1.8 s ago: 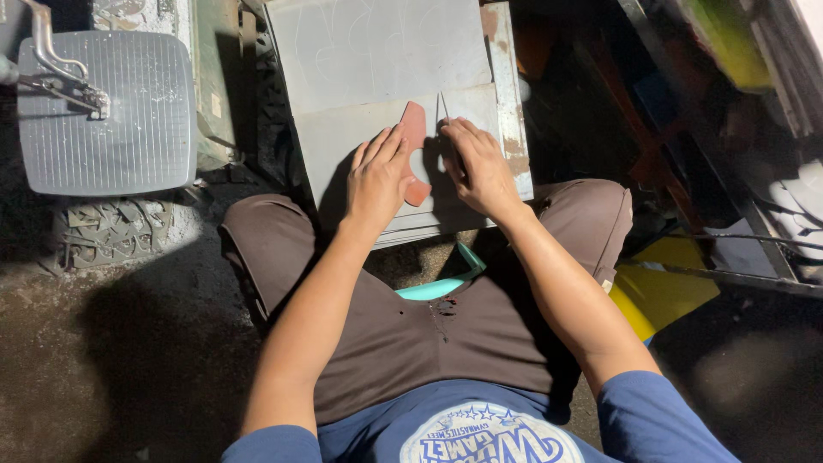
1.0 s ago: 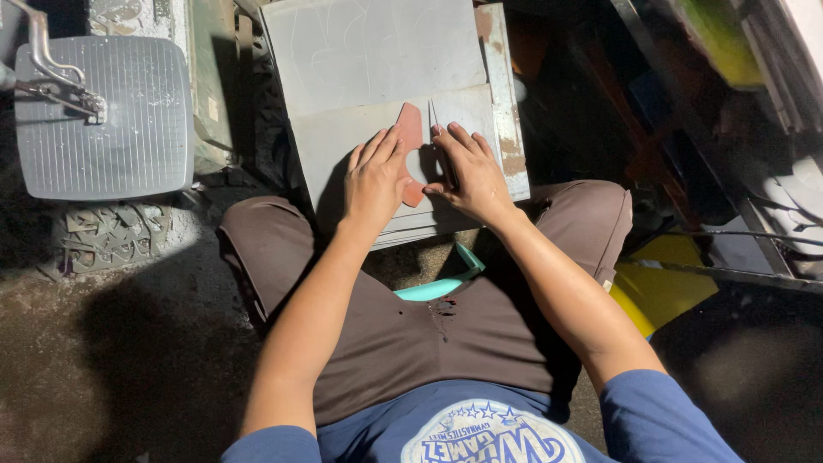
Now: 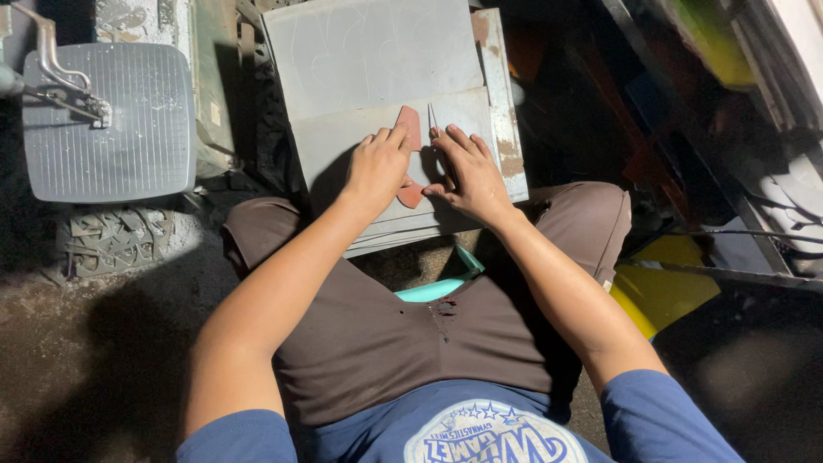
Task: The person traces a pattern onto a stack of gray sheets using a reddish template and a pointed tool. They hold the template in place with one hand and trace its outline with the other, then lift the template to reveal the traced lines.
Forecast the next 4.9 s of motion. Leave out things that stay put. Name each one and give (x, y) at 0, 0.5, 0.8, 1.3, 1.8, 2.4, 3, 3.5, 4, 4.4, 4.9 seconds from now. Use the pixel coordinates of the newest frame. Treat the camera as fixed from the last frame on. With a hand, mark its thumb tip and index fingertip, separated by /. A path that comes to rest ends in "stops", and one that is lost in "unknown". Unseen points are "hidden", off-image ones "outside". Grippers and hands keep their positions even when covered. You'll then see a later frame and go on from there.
wooden-handled awl: (440, 141) (440, 142) (439, 143) (440, 143) (439, 144) (438, 142) (439, 143) (536, 117) (471, 130) (454, 98) (446, 100)
right hand: (421, 196)/(436, 141) (422, 195)/(436, 141) (423, 195)/(436, 141) (424, 194)/(437, 139) (425, 193)/(436, 141) (425, 193)/(437, 140) (428, 192)/(438, 141) (525, 114)/(530, 106) (460, 129)/(459, 123) (447, 86)/(447, 98) (438, 90)/(436, 101)

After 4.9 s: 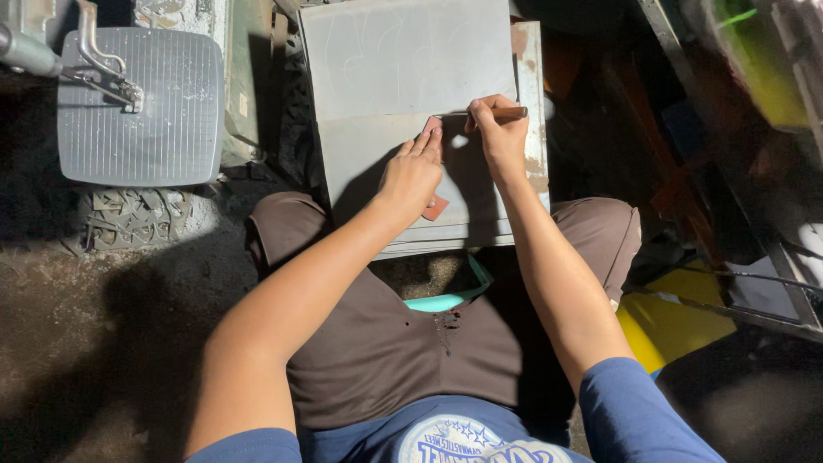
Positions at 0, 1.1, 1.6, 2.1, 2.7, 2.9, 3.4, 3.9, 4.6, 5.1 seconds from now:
wooden-handled awl: (481, 113) (489, 127) (487, 163) (484, 179) (482, 182) (481, 183) (480, 180) (485, 174) (483, 181) (477, 181)
left hand: (422, 200)/(431, 145) (423, 200)/(433, 151) (424, 202)/(433, 158) (424, 199)/(429, 161) (425, 198)/(434, 153) stops
right hand: (474, 103)/(471, 114) (484, 117)/(479, 128) (479, 152)/(475, 161) (477, 169)/(473, 176) (475, 174)/(471, 178) (474, 175)/(469, 179) (472, 171)/(466, 177) (479, 163)/(472, 167) (478, 173)/(473, 176) (470, 173)/(465, 174)

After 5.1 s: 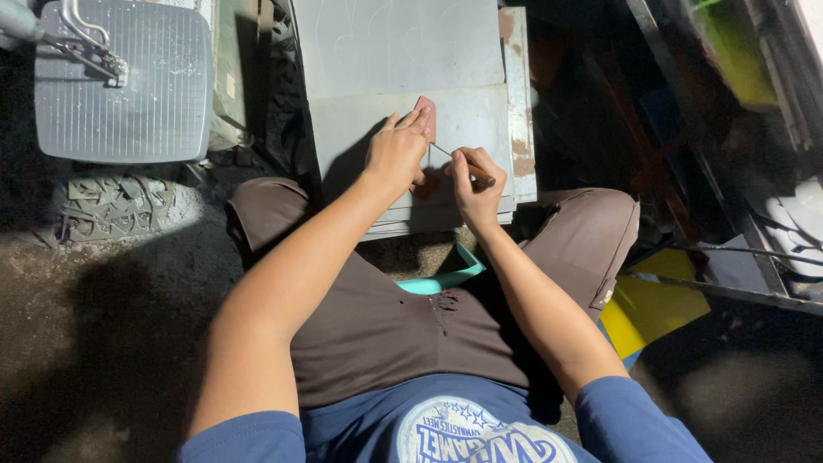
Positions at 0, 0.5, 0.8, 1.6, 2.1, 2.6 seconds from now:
wooden-handled awl: (463, 161) (445, 177) (442, 183) (472, 177) (479, 183) (474, 199)
left hand: (413, 181)/(420, 136) (412, 162)/(418, 138) (415, 145)/(419, 136) (414, 182)/(417, 140) (411, 180)/(417, 141) (410, 179)/(414, 153)
right hand: (457, 153)/(451, 155) (439, 166)/(435, 163) (430, 170)/(426, 170) (461, 170)/(456, 181) (470, 177)/(465, 189) (464, 190)/(457, 196)

